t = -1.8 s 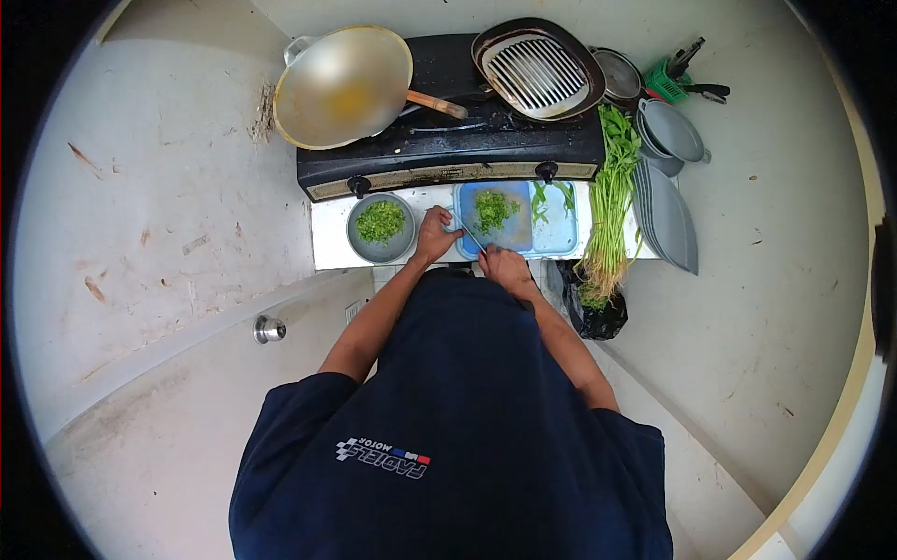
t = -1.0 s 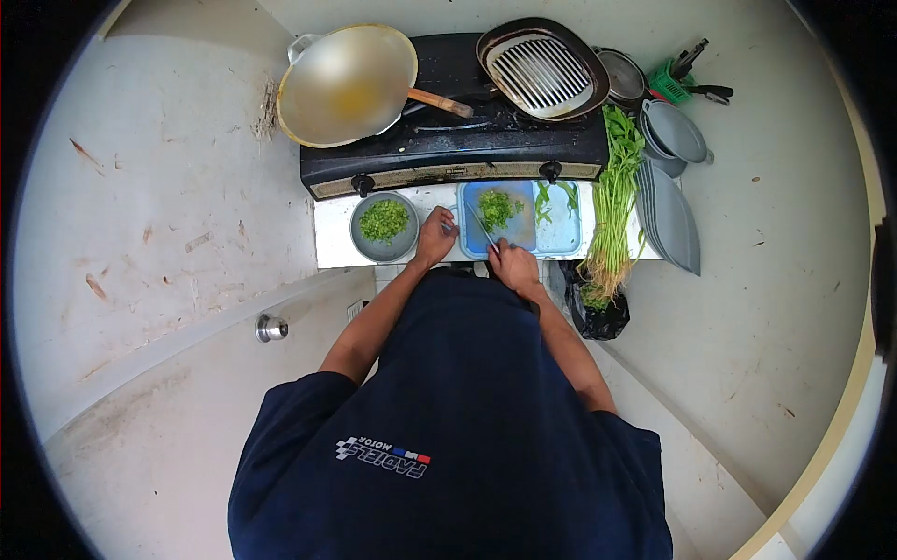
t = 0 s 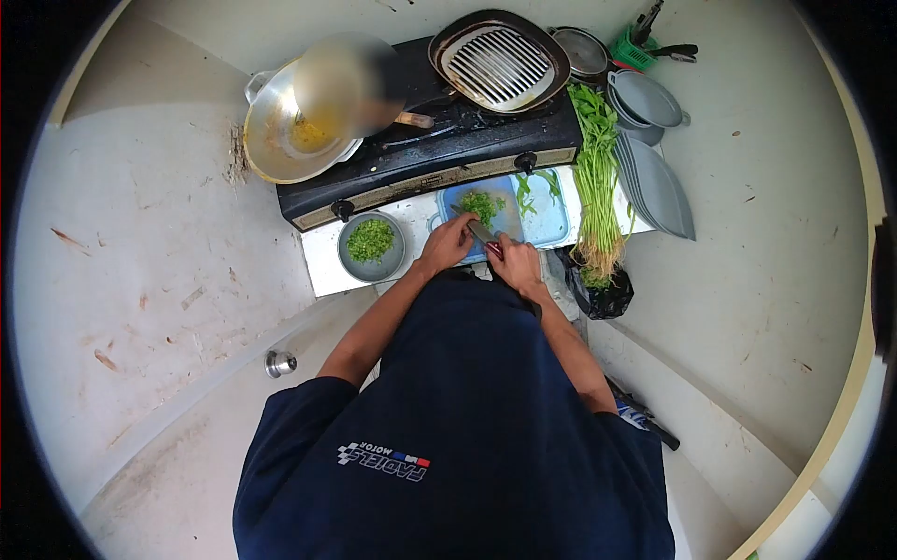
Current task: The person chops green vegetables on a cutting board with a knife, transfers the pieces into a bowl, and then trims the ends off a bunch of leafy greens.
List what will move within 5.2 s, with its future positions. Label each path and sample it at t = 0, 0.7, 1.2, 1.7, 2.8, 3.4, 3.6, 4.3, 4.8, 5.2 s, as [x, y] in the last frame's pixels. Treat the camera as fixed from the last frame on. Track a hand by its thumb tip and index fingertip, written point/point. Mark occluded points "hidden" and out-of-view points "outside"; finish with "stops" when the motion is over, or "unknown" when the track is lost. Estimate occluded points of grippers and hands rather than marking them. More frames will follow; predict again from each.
red-handled kitchen knife: [486, 238] [478, 232] [518, 234] [579, 238] [602, 235] [604, 199] [599, 194] [551, 190] [534, 194] [525, 197]
small leafy green sprig: [524, 197] [524, 197] [524, 197] [539, 187] [530, 182] [555, 201] [556, 202] [527, 204] [510, 215] [504, 220]
left hand: [470, 239]/[477, 215] [452, 223]/[446, 202] [486, 207]/[484, 193] [551, 207]/[558, 195] [545, 188]/[543, 187] [567, 202]/[562, 190] [567, 202]/[561, 189] [533, 215]/[516, 201] [520, 223]/[482, 209] [512, 228]/[474, 217]
right hand: [489, 249]/[502, 245] [488, 249]/[499, 246] [525, 251]/[534, 254] [577, 248]/[579, 255] [600, 240]/[600, 243] [589, 218]/[591, 221] [583, 216]/[587, 216] [547, 228]/[551, 221] [530, 229]/[537, 223] [522, 237]/[528, 225]

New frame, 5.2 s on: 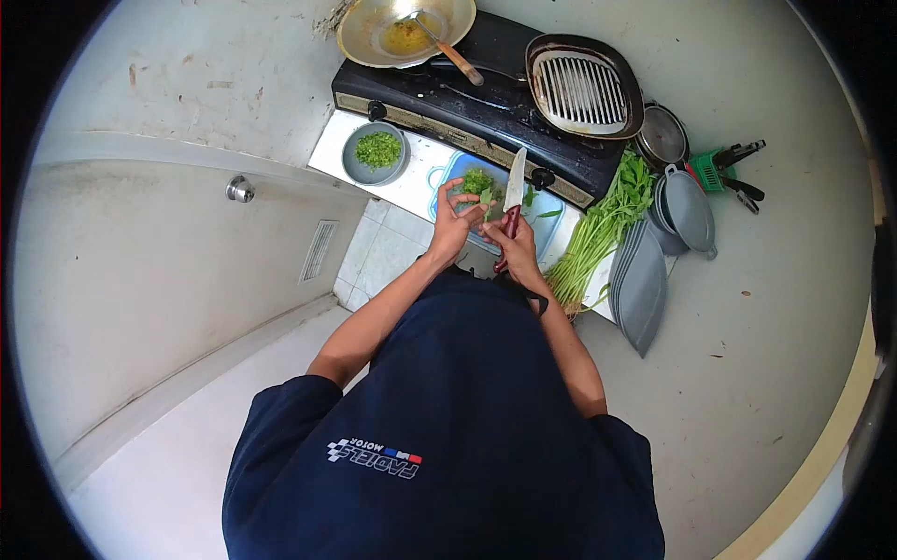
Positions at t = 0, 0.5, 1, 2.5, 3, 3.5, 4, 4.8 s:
red-handled kitchen knife: [514, 196] [504, 195] [503, 205] [475, 199] [489, 224] [487, 204] [487, 204] [508, 211]
small leafy green sprig: [486, 204] [480, 226] [486, 245] [419, 215] [424, 214] [429, 222] [433, 218] [461, 212]
left hand: [484, 210]/[462, 181] [474, 221]/[472, 204] [484, 249]/[485, 243] [420, 212]/[423, 210] [423, 212]/[426, 210] [426, 219]/[428, 216] [434, 219]/[435, 214] [456, 218]/[465, 184]
right hand: [487, 225]/[501, 220] [498, 236]/[508, 225] [494, 238]/[504, 235] [482, 211]/[492, 210] [501, 236]/[509, 232] [501, 214]/[509, 207] [506, 217]/[511, 206] [519, 226]/[525, 219]

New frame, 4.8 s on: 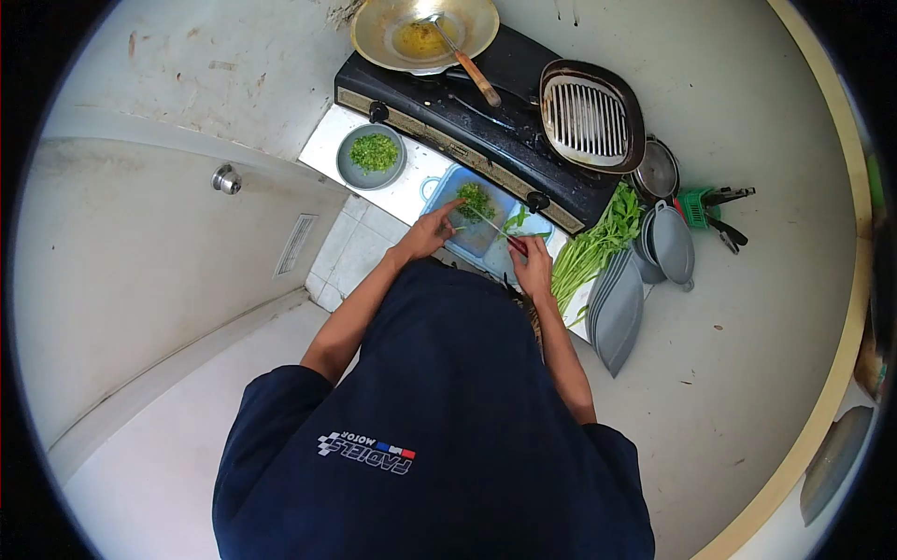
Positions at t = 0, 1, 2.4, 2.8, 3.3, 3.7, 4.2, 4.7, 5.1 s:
red-handled kitchen knife: [502, 231] [487, 232] [488, 233] [486, 230] [485, 217] [480, 215] [488, 206] [498, 219] [482, 240]
small leafy green sprig: [455, 228] [440, 206] [438, 198] [420, 208] [414, 220] [438, 222] [470, 239] [462, 236] [438, 223]
left hand: [450, 233]/[463, 200] [432, 209]/[448, 191] [432, 201]/[437, 193] [423, 207]/[423, 201] [417, 218]/[417, 214] [433, 226]/[435, 216] [464, 241]/[490, 214] [459, 237]/[468, 201] [434, 224]/[436, 219]
right hand: [511, 247]/[517, 241] [474, 243]/[482, 254] [500, 256]/[506, 248] [508, 242]/[509, 233] [505, 227]/[506, 218] [495, 233]/[498, 225] [495, 232]/[489, 235] [505, 243]/[500, 247] [489, 257]/[494, 258]

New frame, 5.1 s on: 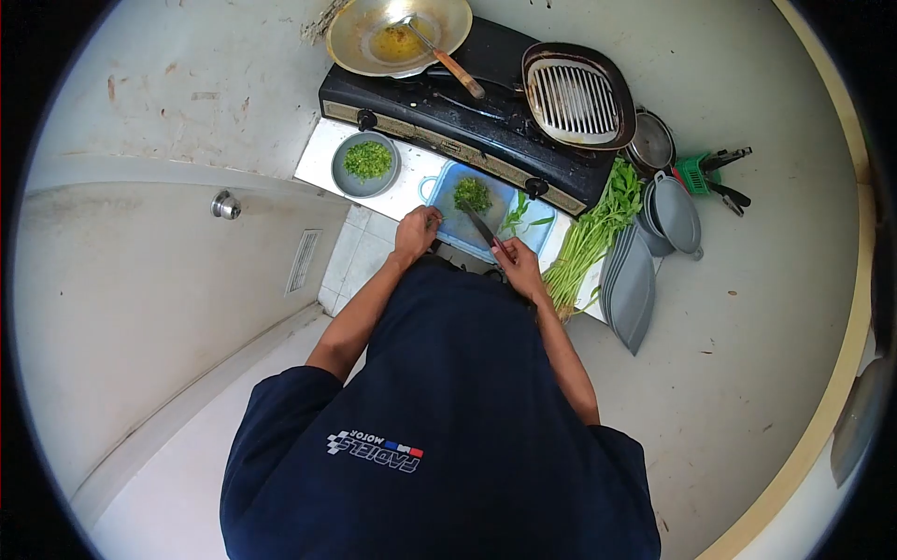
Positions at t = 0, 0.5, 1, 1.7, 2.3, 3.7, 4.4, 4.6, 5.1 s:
red-handled kitchen knife: [485, 232] [461, 231] [454, 226] stops
right hand: [495, 249]/[500, 250] [465, 248]/[478, 247] [453, 247]/[464, 251] [451, 245]/[462, 248] [457, 243]/[468, 243] [452, 240]/[461, 243] [455, 243]/[465, 246] stops

